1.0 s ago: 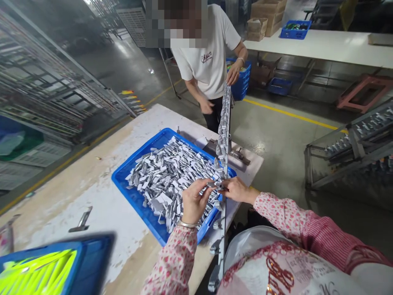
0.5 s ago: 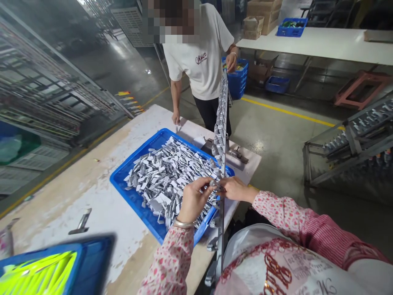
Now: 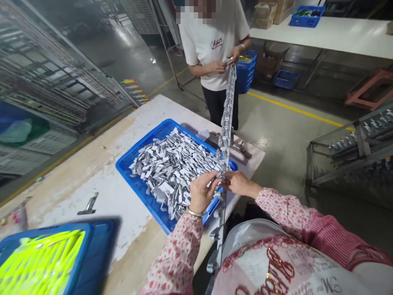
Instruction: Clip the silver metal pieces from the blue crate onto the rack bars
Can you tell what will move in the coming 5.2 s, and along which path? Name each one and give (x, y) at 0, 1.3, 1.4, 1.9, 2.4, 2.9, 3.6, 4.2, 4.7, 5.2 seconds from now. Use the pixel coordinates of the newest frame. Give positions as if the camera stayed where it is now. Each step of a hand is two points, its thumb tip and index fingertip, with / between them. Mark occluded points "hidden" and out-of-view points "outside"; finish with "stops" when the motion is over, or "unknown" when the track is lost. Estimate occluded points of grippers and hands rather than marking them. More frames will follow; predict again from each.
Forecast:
silver metal piece: hidden hidden (196, 178) (202, 217) (206, 203) (194, 186) (209, 193) hidden hidden hidden
silver metal piece: hidden hidden hidden hidden hidden hidden hidden hidden (181, 183) (183, 255)
left hand: (219, 179)/(220, 174) (200, 178)/(198, 177) (198, 177)/(197, 177) (187, 226)/(191, 227) (200, 211)/(204, 201) (197, 191)/(194, 186) (209, 197)/(210, 190) (191, 183)/(191, 176) (181, 181)/(181, 181) (174, 258)/(179, 255)
right hand: (220, 185)/(221, 182) (223, 187)/(221, 179) (228, 184)/(226, 176) (214, 217)/(207, 210) (207, 208)/(205, 203) (206, 198)/(212, 191) (211, 198)/(216, 194) (215, 200)/(217, 195) (228, 195)/(226, 192) (199, 237)/(195, 233)

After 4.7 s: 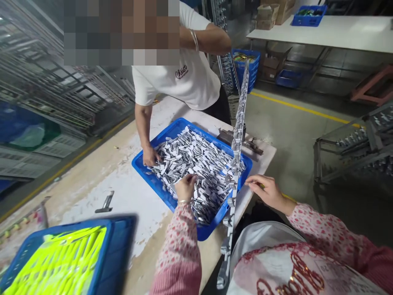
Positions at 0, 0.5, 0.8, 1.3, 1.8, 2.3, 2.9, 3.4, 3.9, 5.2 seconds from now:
silver metal piece: (195, 178) (221, 235) (227, 202) (215, 196) (227, 201) hidden hidden hidden hidden hidden
silver metal piece: hidden hidden hidden hidden hidden hidden (205, 192) (220, 269) (236, 277) (218, 207)
left hand: (195, 176)/(195, 176) (216, 236)/(214, 237) (222, 215)/(222, 202) (221, 201)/(217, 196) (229, 204)/(229, 203) (200, 191)/(200, 186) (207, 193)/(206, 193) (210, 277)/(204, 279) outside/(225, 291) (220, 215)/(219, 211)
right hand: (248, 186)/(245, 184) (235, 218)/(228, 216) (229, 208)/(227, 204) (228, 210)/(230, 198) (230, 204)/(231, 201) (233, 210)/(230, 200) (248, 199)/(245, 193) (246, 279)/(229, 238) (245, 293)/(230, 272) (223, 216)/(225, 211)

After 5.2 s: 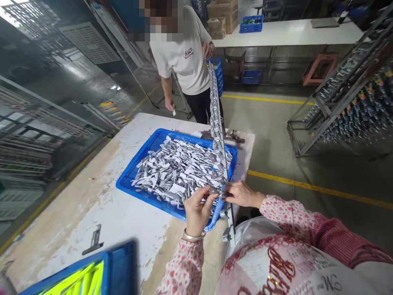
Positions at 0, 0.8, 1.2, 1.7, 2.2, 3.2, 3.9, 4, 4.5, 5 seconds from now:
silver metal piece: hidden (199, 194) (224, 230) (226, 237) (191, 204) (213, 212) hidden hidden hidden hidden
silver metal piece: hidden hidden hidden hidden hidden hidden hidden hidden (193, 203) (253, 264)
left hand: (217, 194)/(215, 191) (201, 195)/(201, 195) (204, 231)/(201, 234) (226, 247)/(223, 250) (192, 216)/(192, 205) (215, 214)/(213, 215) (201, 182)/(203, 175) (201, 180)/(202, 176) (190, 208)/(191, 209) (256, 283)/(245, 266)
right hand: (222, 200)/(223, 195) (232, 200)/(231, 192) (233, 247)/(220, 222) (229, 233)/(226, 228) (212, 219)/(213, 207) (217, 218)/(222, 212) (231, 220)/(231, 212) (232, 220)/(232, 211) (245, 225)/(241, 206) (261, 265)/(252, 257)

